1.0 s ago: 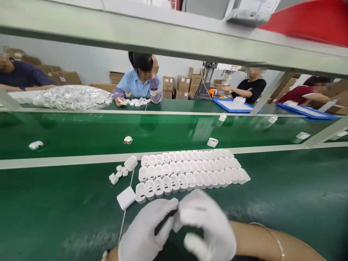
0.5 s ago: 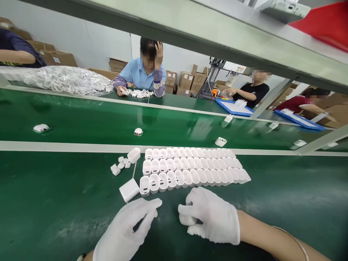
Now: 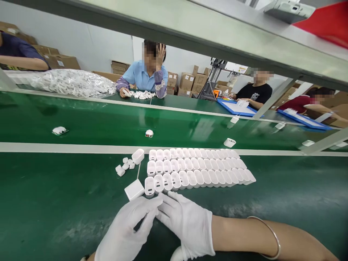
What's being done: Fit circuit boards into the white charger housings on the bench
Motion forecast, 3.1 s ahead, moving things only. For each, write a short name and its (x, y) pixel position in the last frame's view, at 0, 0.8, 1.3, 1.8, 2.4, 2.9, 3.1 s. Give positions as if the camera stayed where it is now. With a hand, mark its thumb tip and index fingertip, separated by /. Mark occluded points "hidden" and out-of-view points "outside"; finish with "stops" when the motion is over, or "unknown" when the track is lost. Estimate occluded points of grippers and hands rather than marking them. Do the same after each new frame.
white charger housing: (134, 190) (135, 191) (134, 191) (143, 193) (153, 217) (153, 224) (151, 222)
green circuit board with white pad: (149, 133) (149, 133) (149, 133) (170, 131) (168, 207) (169, 212) (169, 207)
left hand: (152, 211)/(162, 203) (135, 191)/(140, 187) (129, 193)/(133, 180) (146, 200)/(143, 180) (145, 212)/(162, 217) (146, 208)/(159, 221) (147, 209)/(157, 211)
right hand: outside/(153, 211) (158, 231)/(160, 217) (175, 148)/(170, 143) (169, 132)/(168, 132) (169, 219)/(165, 188) (166, 237)/(166, 216) (165, 228)/(173, 228)

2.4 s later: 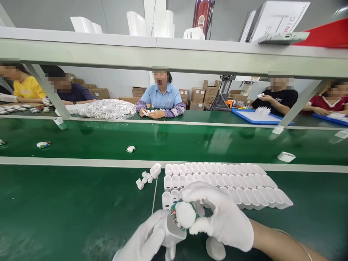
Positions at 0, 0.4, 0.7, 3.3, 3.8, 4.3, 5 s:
white charger housing: (172, 231) (174, 236) (172, 232) hidden hidden hidden outside
green circuit board with white pad: (185, 215) (186, 221) (186, 218) hidden hidden hidden outside
left hand: (165, 224)/(181, 233) (165, 221)/(178, 237) (166, 222)/(176, 227) unknown
right hand: (187, 234)/(182, 201) (186, 252)/(185, 230) (184, 243)/(192, 244) unknown

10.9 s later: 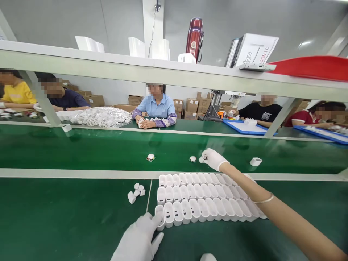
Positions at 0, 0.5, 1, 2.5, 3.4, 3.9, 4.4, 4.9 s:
white charger housing: (203, 159) (275, 164) stops
white charger housing: (159, 217) (157, 219) (156, 245) (170, 249) outside (183, 224) (199, 162) (199, 162)
white charger housing: (161, 195) (161, 195) (161, 195) (161, 195) (161, 195) (161, 195) (156, 202) (157, 213)
green circuit board with white pad: (193, 159) (197, 160) (183, 186) (170, 254) outside (182, 227) hidden hidden
green circuit board with white pad: (151, 157) (151, 157) (151, 157) (151, 157) (151, 157) (151, 157) (195, 158) (215, 158)
left hand: (153, 229)/(162, 221) (157, 221)/(162, 217) (156, 231)/(159, 205) (171, 243)/(170, 225) outside/(182, 239) (169, 241)/(171, 206) (155, 204)/(158, 202) (159, 217)/(156, 199)
right hand: (196, 159)/(198, 157) (194, 155)/(198, 153) (187, 194)/(180, 181) (178, 260)/(169, 242) outside (178, 239)/(187, 240) (197, 152)/(198, 150) (213, 159)/(213, 158)

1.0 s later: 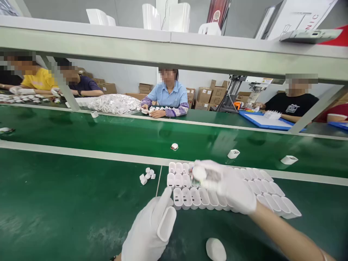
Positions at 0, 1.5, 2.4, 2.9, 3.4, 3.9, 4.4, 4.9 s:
white charger housing: (167, 223) (180, 231) (196, 253) (199, 211) (217, 151) stops
white charger housing: (171, 180) (171, 180) (171, 180) (171, 180) (165, 186) (166, 195) (167, 212) (173, 228)
green circuit board with white pad: (198, 173) (180, 234) (189, 260) (193, 212) hidden hidden hidden hidden
green circuit board with white pad: (175, 146) (175, 146) (175, 146) (175, 146) (207, 149) (226, 150) (234, 141) (193, 222)
left hand: (165, 211)/(169, 189) (180, 223)/(179, 208) outside/(190, 221) (177, 221)/(181, 191) (165, 187)/(167, 186) (168, 199)/(166, 183) (173, 211)/(171, 210) (166, 217)/(174, 192)
right hand: (198, 182)/(191, 169) (186, 239)/(178, 223) (191, 256)/(181, 253) (187, 221)/(196, 223) (208, 143)/(210, 141) (224, 151)/(225, 150) (235, 137)/(230, 137) (196, 236)/(181, 207)

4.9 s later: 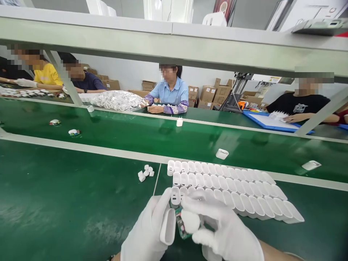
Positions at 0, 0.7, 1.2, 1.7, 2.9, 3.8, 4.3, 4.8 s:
white charger housing: (168, 226) (169, 237) (168, 241) (162, 235) outside outside (172, 243) (205, 150)
green circuit board with white pad: (188, 222) (186, 231) (188, 235) (183, 227) outside (196, 259) (205, 231) hidden
left hand: (162, 214)/(170, 191) (169, 224)/(172, 198) (171, 230)/(171, 202) (164, 219)/(168, 198) outside/(184, 232) outside/(188, 245) (182, 227)/(173, 192) (172, 215)/(175, 194)
right hand: (191, 236)/(176, 205) outside/(181, 252) (178, 260)/(190, 250) (178, 257)/(175, 219) (189, 255)/outside (188, 253)/outside (187, 237)/(182, 234) (208, 152)/(207, 150)

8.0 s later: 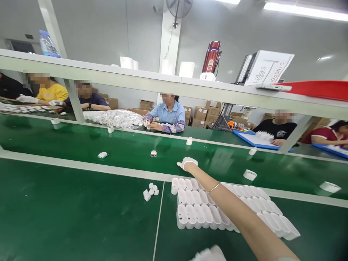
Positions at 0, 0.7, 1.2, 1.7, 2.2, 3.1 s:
white charger housing: (175, 186) (175, 186) (171, 198) (181, 215) (181, 219) (182, 220)
green circuit board with white pad: hidden (195, 160) (212, 188) (209, 198) (205, 201) (207, 201)
right hand: (178, 159)/(181, 158) (189, 162)/(189, 159) (203, 197)/(197, 182) (203, 220)/(199, 201) (199, 221)/(208, 222) (205, 227)/(208, 227)

